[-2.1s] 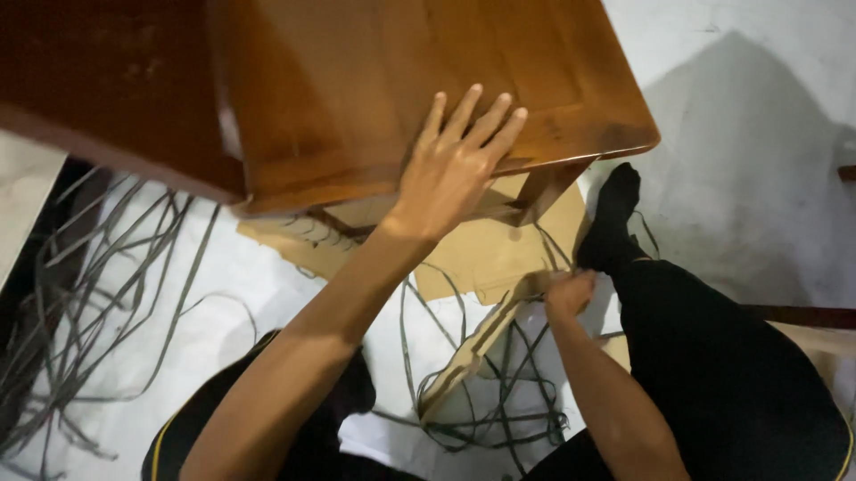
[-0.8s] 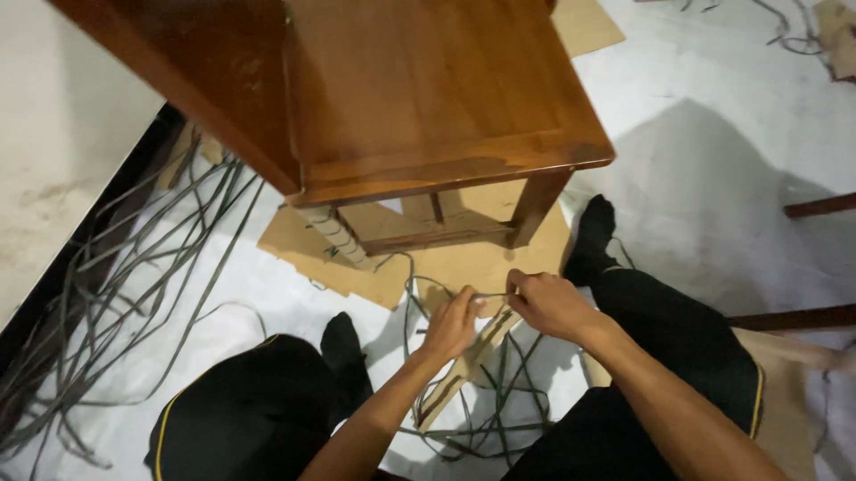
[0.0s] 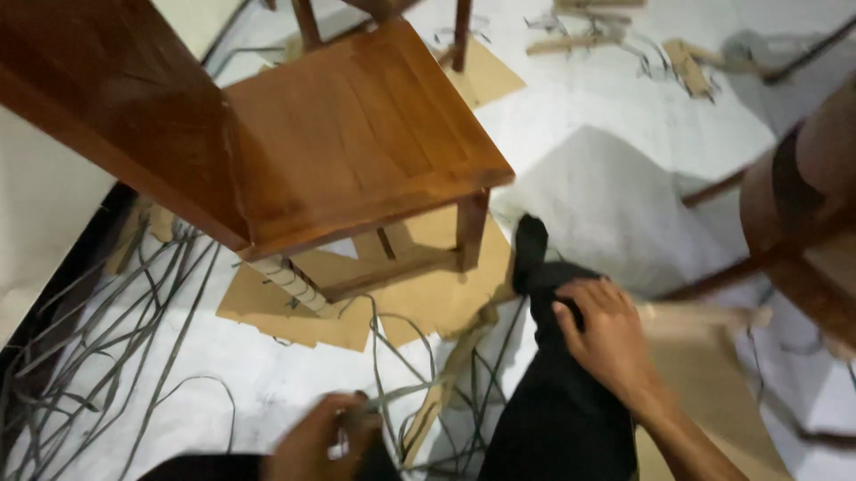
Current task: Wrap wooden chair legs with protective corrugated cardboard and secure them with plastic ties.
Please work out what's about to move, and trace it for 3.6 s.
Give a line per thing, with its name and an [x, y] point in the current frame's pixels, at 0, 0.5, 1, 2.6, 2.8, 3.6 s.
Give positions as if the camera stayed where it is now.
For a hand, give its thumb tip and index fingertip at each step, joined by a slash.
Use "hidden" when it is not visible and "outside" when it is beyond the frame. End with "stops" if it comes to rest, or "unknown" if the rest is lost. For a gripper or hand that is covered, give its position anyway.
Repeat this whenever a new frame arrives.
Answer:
small knife: [358, 417] [245, 428] [277, 431] hidden hidden hidden
short black plastic tie: hidden hidden [519, 232] [504, 236] [488, 242] [566, 139]
left hand: [360, 440]/[349, 410] [256, 443]/[238, 448] [267, 457]/[255, 459] unknown
right hand: [553, 309]/[558, 293] [499, 348]/[490, 332] [641, 303]/[635, 285] [545, 251]/[537, 247] [531, 269]/[510, 268] [555, 194]/[549, 190]

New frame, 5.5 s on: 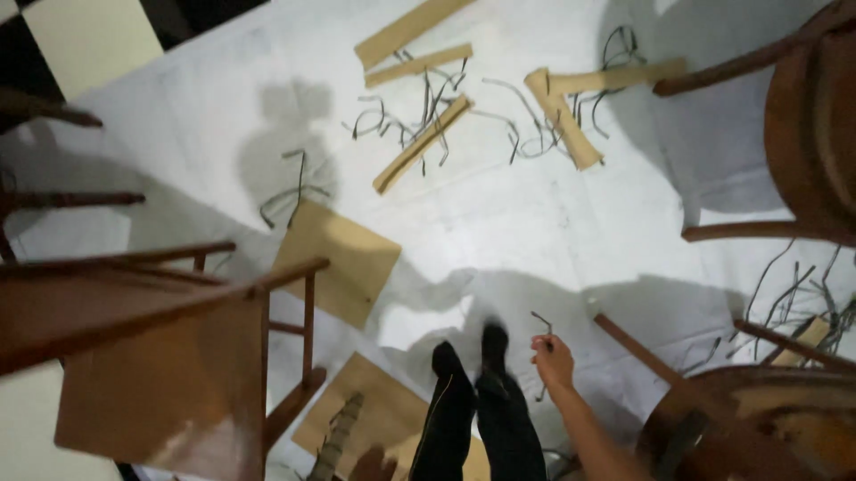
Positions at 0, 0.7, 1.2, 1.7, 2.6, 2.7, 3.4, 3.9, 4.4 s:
wide creased cardboard strip: [412, 27] [412, 27] [412, 27] [370, 217] [386, 230] [389, 235] [341, 306] [377, 444] outside
ribbed cardboard strip: [419, 64] [419, 64] [419, 64] [395, 225] [407, 229] [410, 234] [327, 318] [372, 444] outside
curled cardboard strip: [423, 143] [423, 143] [423, 143] [423, 143] [406, 302] [406, 301] [370, 291] [359, 433] outside
short black plastic tie: [547, 341] [549, 332] hidden hidden hidden hidden hidden hidden outside
left hand: [408, 476]/[390, 462] [365, 291]/[354, 270] [362, 228]/[365, 199] [367, 229]/[367, 224] [382, 250]/[383, 241] [384, 261]/[386, 250] [357, 341]/[390, 347] [407, 460]/[441, 444] outside
right hand: [535, 341]/[533, 343] [541, 336]/[540, 343] [517, 296]/[530, 284] [520, 304]/[528, 294] [448, 316]/[449, 309] [444, 316]/[451, 313] [436, 323]/[443, 332] [461, 459]/[466, 471] outside

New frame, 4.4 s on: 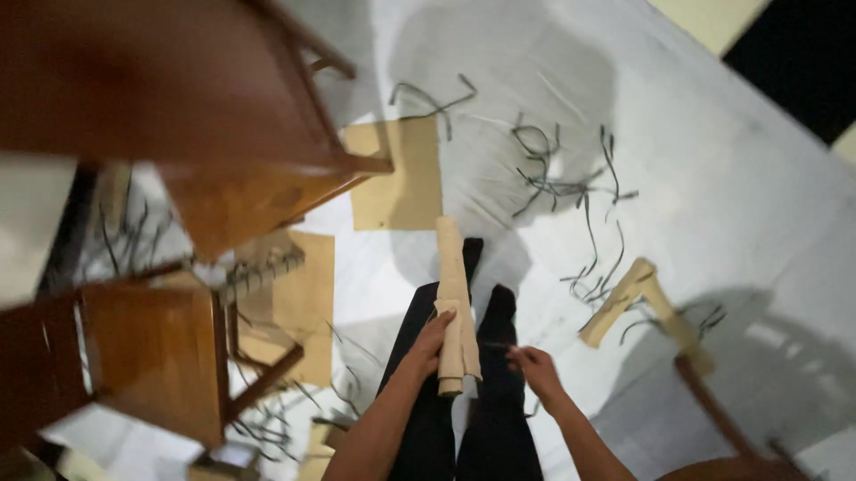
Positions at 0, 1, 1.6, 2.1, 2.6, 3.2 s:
wide creased cardboard strip: [452, 305] [407, 341] [363, 315] [292, 302] [249, 294] [268, 235]
ribbed cardboard strip: [452, 327] [423, 339] [382, 306] [317, 284] [265, 278] [282, 208]
curled cardboard strip: [465, 314] [397, 335] [353, 310] [286, 302] [228, 289] [270, 245]
short black plastic tie: [500, 346] [462, 296] hidden hidden hidden hidden
left hand: [452, 312]/[459, 315] [416, 346]/[419, 336] [366, 331]/[379, 335] [297, 339]/[312, 334] [242, 337]/[257, 322] [263, 285]/[262, 268]
right hand: [516, 351]/[509, 357] [483, 302]/[478, 306] [349, 313]/[384, 310] [291, 312]/[320, 308] [239, 310]/[263, 317] [271, 268]/[296, 254]

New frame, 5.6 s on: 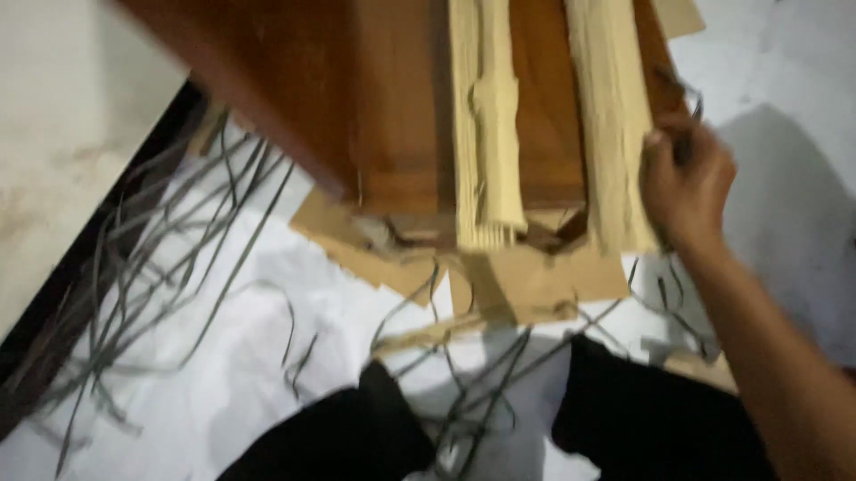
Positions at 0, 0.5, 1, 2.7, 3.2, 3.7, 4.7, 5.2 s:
narrow folded cardboard strip: [468, 325] [468, 325] [470, 328] [498, 330] [488, 287] [482, 286] [497, 294] [500, 280]
wide creased cardboard strip: [613, 114] [613, 114] [613, 114] [613, 114] [613, 114] [592, 174] [584, 151] [586, 155]
short black plastic tie: [685, 94] [709, 96] [686, 284] hidden hidden hidden [594, 315] [517, 346]
right hand: [654, 146]/[660, 131] [694, 142]/[683, 126] [698, 340]/[661, 321] [549, 384]/[541, 379] [560, 434]/[542, 425] [601, 360]/[599, 341] [584, 282]/[579, 316] [554, 332]/[546, 350]

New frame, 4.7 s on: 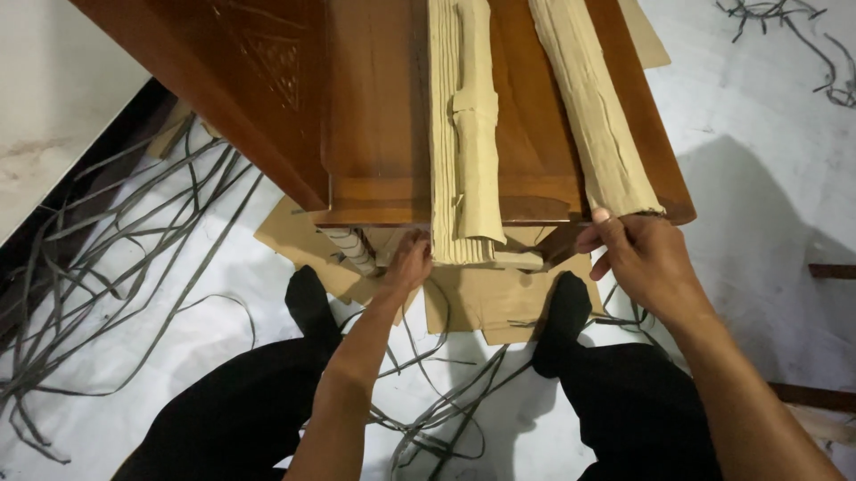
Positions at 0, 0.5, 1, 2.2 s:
narrow folded cardboard strip: [492, 259] [493, 249] [490, 252] [454, 254]
short black plastic tie: [602, 247] [527, 280] [523, 278] [511, 261]
left hand: [433, 253]/[429, 238] [431, 258]/[432, 238] [439, 261]/[443, 241] [504, 277]/[512, 240]
right hand: [595, 214]/[586, 251] [565, 263]/[554, 283] [539, 275]/[538, 279] [532, 258]/[520, 258]

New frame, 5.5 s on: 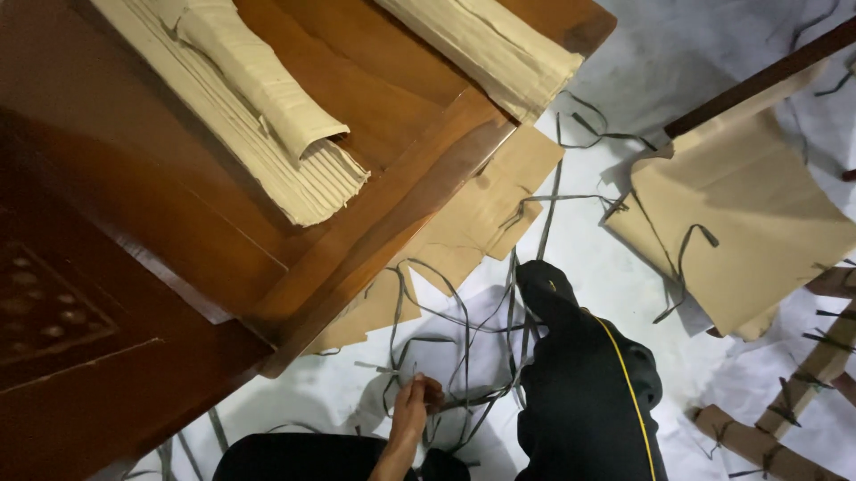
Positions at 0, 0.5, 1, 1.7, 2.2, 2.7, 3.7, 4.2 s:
narrow folded cardboard strip: [207, 194] [207, 194] [207, 194] [207, 194] [376, 196] [377, 185] [373, 173] [366, 179]
long black plastic tie: [465, 334] [465, 334] [434, 333] [408, 270] [407, 243] [382, 232] [379, 215] [393, 223]
left hand: [417, 376]/[438, 390] [422, 371]/[441, 384] [428, 362]/[441, 354] [366, 261]/[349, 258] [372, 234]/[357, 214] [370, 225]/[357, 206] [348, 188]/[338, 189] [353, 200]/[351, 192]

